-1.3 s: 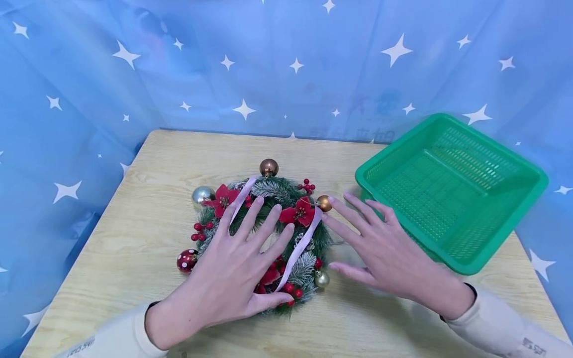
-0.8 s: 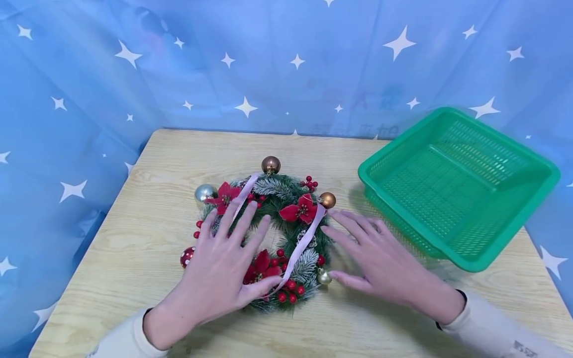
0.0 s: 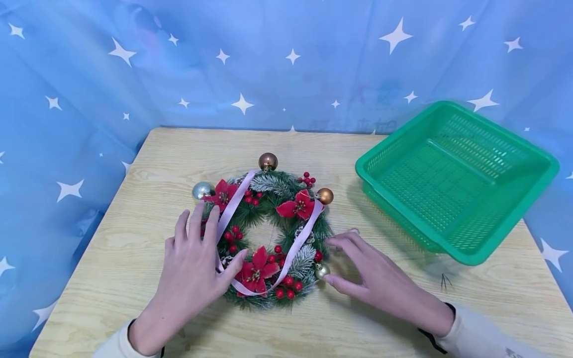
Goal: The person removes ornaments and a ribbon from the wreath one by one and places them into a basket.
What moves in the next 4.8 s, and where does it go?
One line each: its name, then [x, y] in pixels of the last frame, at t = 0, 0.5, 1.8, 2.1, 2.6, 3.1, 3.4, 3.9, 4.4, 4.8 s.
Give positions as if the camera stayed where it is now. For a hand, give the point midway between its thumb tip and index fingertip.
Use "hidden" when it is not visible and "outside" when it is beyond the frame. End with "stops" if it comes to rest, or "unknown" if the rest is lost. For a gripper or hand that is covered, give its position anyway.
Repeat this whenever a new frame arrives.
small pale gold ball ornament: [322, 271] [323, 271] [326, 267] [330, 264] [334, 249] [351, 228] [377, 211] [412, 188] [422, 187] [414, 205]
right hand: [331, 262] [330, 270] [332, 273] [336, 270] [341, 255] [358, 232] [383, 217] [420, 192] [430, 191] [422, 210]

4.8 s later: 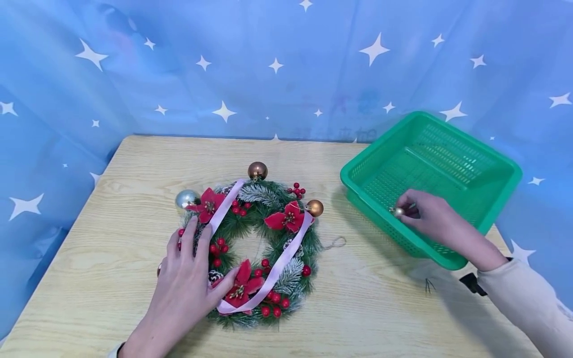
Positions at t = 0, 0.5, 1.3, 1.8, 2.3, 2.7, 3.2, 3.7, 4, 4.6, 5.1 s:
green Christmas wreath with red flowers: [249, 251] [250, 251] [250, 251] [250, 252] [252, 252] [251, 252] [254, 253] [256, 253] [259, 255] stops
matte orange-gold ball ornament: [314, 208] [314, 208] [314, 208] [314, 208] [314, 208] [320, 216] [327, 229] [331, 234] hidden hidden hidden
shiny bronze ball ornament: [258, 172] [258, 172] [258, 172] [258, 172] [258, 172] [266, 172] [278, 175] [284, 178] [290, 180] [295, 183] [303, 190]
right hand: [405, 216] [407, 219] [385, 209] [313, 256] [293, 267] [291, 270] [288, 274] [295, 278] [310, 255] [306, 249] [304, 258]

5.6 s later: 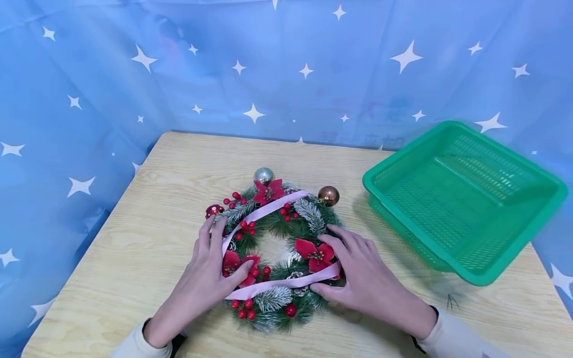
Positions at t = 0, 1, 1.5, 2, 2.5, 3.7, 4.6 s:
matte orange-gold ball ornament: hidden [352, 277] [352, 276] [359, 261] [367, 247] [432, 206] [433, 212]
right hand: [322, 261] [355, 275] [354, 279] [362, 265] [370, 252] [436, 209] [432, 214]

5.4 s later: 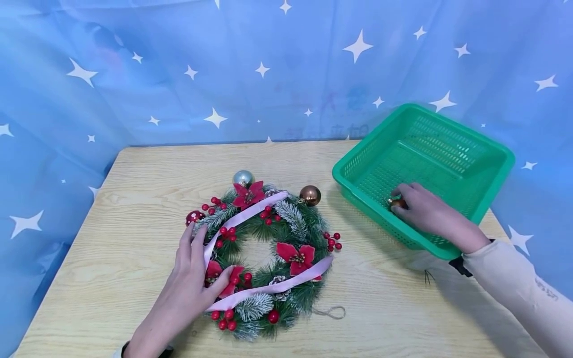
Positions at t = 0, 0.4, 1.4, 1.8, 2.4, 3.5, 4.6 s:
shiny bronze ball ornament: [310, 196] [310, 196] [310, 196] [310, 196] [310, 196] [317, 200] [328, 212]
left hand: [225, 245] [224, 245] [225, 245] [225, 245] [225, 242] [224, 240] [240, 256]
right hand: [399, 202] [399, 195] [383, 192] [368, 204] [337, 234] [306, 255] [313, 252]

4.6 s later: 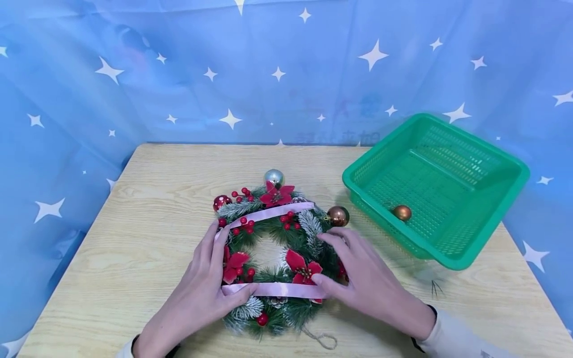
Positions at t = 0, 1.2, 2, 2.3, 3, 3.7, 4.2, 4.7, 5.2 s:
shiny bronze ball ornament: [338, 217] hidden hidden hidden [357, 247] [358, 242] [354, 234] [355, 227] [374, 215]
left hand: [249, 254] [241, 243] [246, 249] [245, 247] [246, 241] stops
right hand: [321, 255] [316, 243] [321, 246] [331, 238] [355, 244] [358, 243] [354, 235] [356, 228] [376, 215]

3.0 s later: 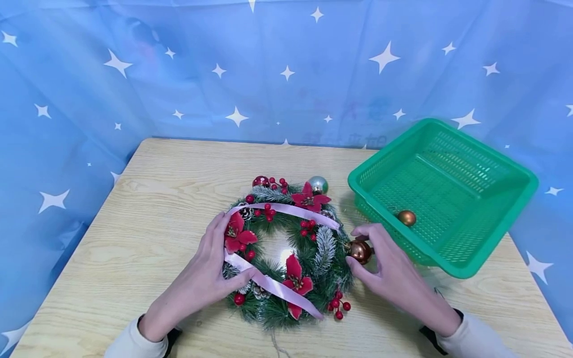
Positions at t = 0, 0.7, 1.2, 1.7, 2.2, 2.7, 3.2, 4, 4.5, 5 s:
shiny bronze ball ornament: [360, 251] [361, 246] [357, 238] [359, 231] [379, 219] [414, 206] [427, 202] [423, 218] [420, 222] [418, 222]
right hand: [358, 247] [361, 247] [358, 239] [360, 231] [382, 219] [416, 205] [426, 201] [425, 222] [422, 226] [420, 225]

